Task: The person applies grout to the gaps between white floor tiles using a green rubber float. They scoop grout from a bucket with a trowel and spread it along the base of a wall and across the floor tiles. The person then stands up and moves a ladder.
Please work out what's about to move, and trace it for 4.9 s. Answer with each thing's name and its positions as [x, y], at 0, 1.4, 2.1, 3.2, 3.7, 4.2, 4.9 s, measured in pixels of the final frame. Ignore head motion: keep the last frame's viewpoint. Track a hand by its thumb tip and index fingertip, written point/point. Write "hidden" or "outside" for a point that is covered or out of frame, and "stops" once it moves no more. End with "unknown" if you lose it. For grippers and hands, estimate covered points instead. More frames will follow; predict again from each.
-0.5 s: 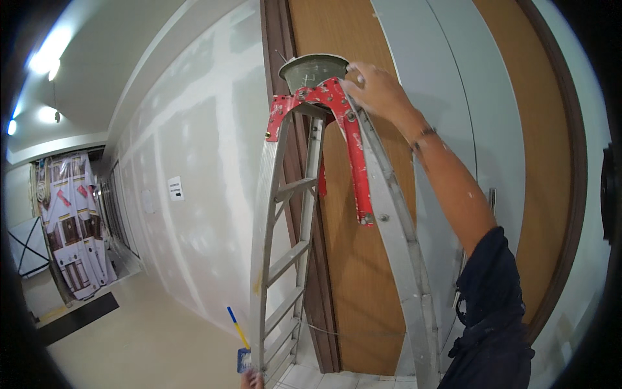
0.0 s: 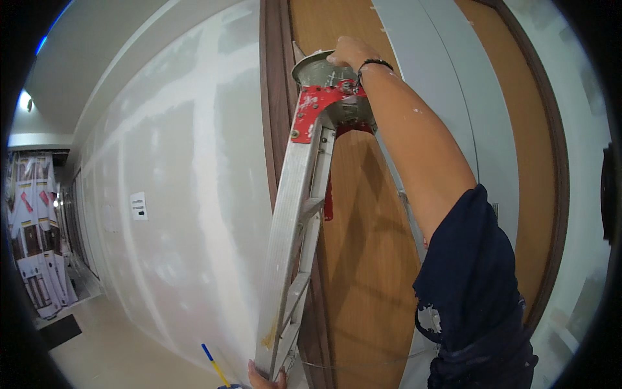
grout bucket with trowel: [328, 80] [340, 45] [560, 174] hidden outside outside outside
left hand: [281, 370]/[252, 362] outside/[282, 377] outside/[274, 376] unknown
right hand: [329, 60]/[341, 52] [331, 31]/[357, 7] unknown

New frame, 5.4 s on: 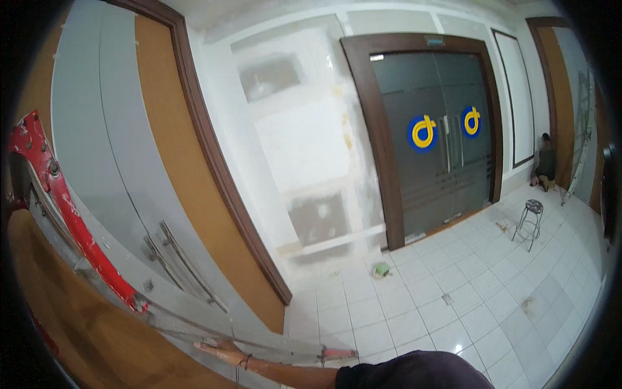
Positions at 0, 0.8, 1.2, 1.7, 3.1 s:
aluminium stepladder with red hinges: [146, 301] [227, 280] [365, 231] [466, 178] [386, 185]
right hand: [201, 345]/[205, 335] [225, 324]/[218, 327] [362, 264]/[350, 269] [464, 184]/[456, 185] [476, 168]/[479, 164]

